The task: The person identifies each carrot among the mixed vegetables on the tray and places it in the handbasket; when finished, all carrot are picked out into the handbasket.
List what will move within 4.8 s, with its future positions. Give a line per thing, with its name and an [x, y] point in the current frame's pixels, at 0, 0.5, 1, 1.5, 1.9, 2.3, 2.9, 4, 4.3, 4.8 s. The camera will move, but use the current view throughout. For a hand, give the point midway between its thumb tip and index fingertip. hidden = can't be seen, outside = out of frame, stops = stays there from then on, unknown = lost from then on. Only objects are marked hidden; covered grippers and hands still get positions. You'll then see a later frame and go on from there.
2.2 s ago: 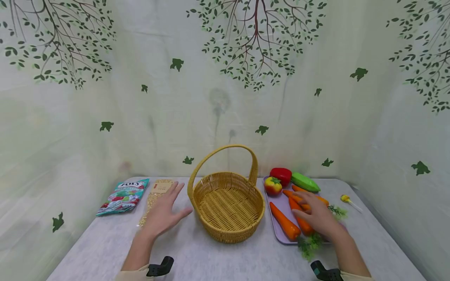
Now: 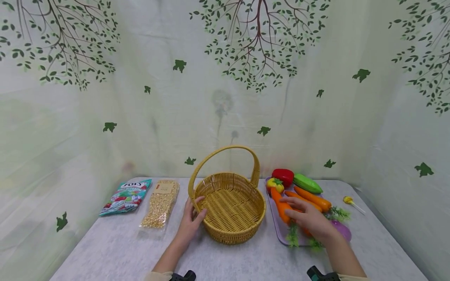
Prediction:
orange carrot with green leaves: [283, 207] [264, 203] [236, 201] [224, 205] [219, 207] [215, 211] stops
right hand: [275, 205] [258, 203] [229, 200] [216, 205] [211, 208] [207, 214] [208, 210] [265, 191] [280, 191] [287, 199]

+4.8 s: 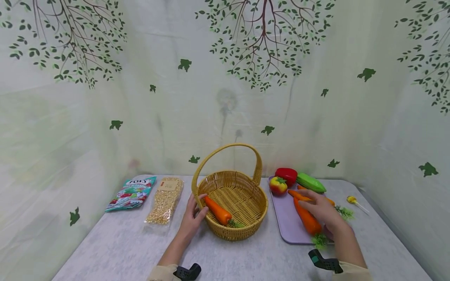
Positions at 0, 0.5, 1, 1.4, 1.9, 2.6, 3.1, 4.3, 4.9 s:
orange carrot with green leaves: [307, 217] [305, 217] [295, 216] [294, 219] [293, 218] [293, 205] [288, 198] [255, 203] [240, 199]
right hand: [290, 197] [287, 201] [283, 211] [281, 217] [282, 219] [283, 204] [279, 199] [252, 204] [234, 201]

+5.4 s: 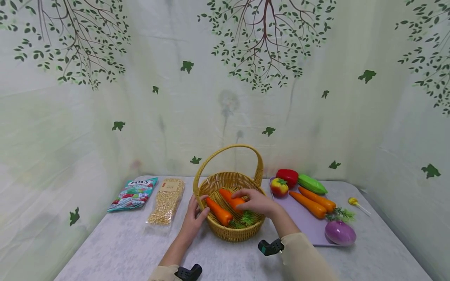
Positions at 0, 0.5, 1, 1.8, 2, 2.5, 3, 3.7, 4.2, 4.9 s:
orange carrot with green leaves: [233, 201] [226, 205] stops
right hand: [227, 203] [222, 207] [222, 208] [227, 195] [228, 192] [241, 188] [269, 185] [294, 189] [305, 198] [305, 204]

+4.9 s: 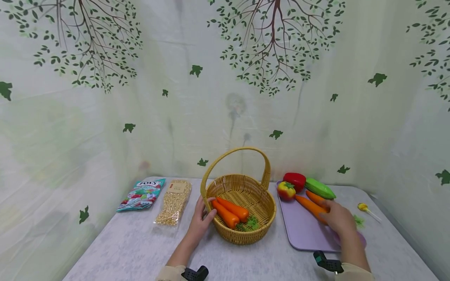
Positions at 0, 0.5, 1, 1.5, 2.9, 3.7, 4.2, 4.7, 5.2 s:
orange carrot with green leaves: [313, 208] [311, 209] [310, 208] [310, 204] [271, 195] [248, 199] [240, 201] stops
right hand: [313, 208] [311, 212] [310, 209] [310, 204] [272, 194] [246, 198] [238, 200] [234, 201] [237, 194]

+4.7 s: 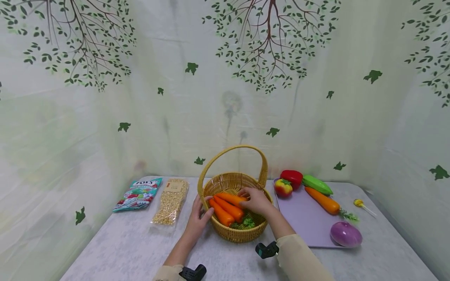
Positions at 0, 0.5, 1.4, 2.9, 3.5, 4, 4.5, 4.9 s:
orange carrot with green leaves: [324, 201] [324, 201] [324, 201] [324, 201] [325, 203] [323, 203] [321, 196] [320, 192]
right hand: [231, 200] [234, 192] [255, 189] [318, 196] [319, 204] [319, 205] [319, 200] [317, 192]

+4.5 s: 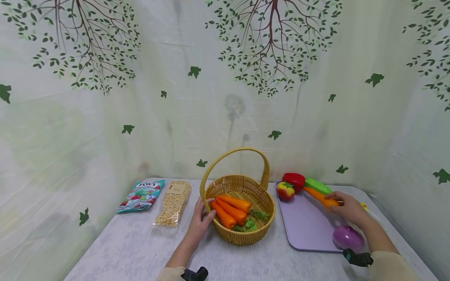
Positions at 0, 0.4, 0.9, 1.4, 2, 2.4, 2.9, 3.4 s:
orange carrot with green leaves: [322, 197] [321, 192] [306, 191] [283, 194] [258, 195] [249, 197] [245, 196] [241, 194]
right hand: [321, 203] [320, 194] [307, 191] [284, 195] [258, 198] [248, 198] [242, 196] [238, 193]

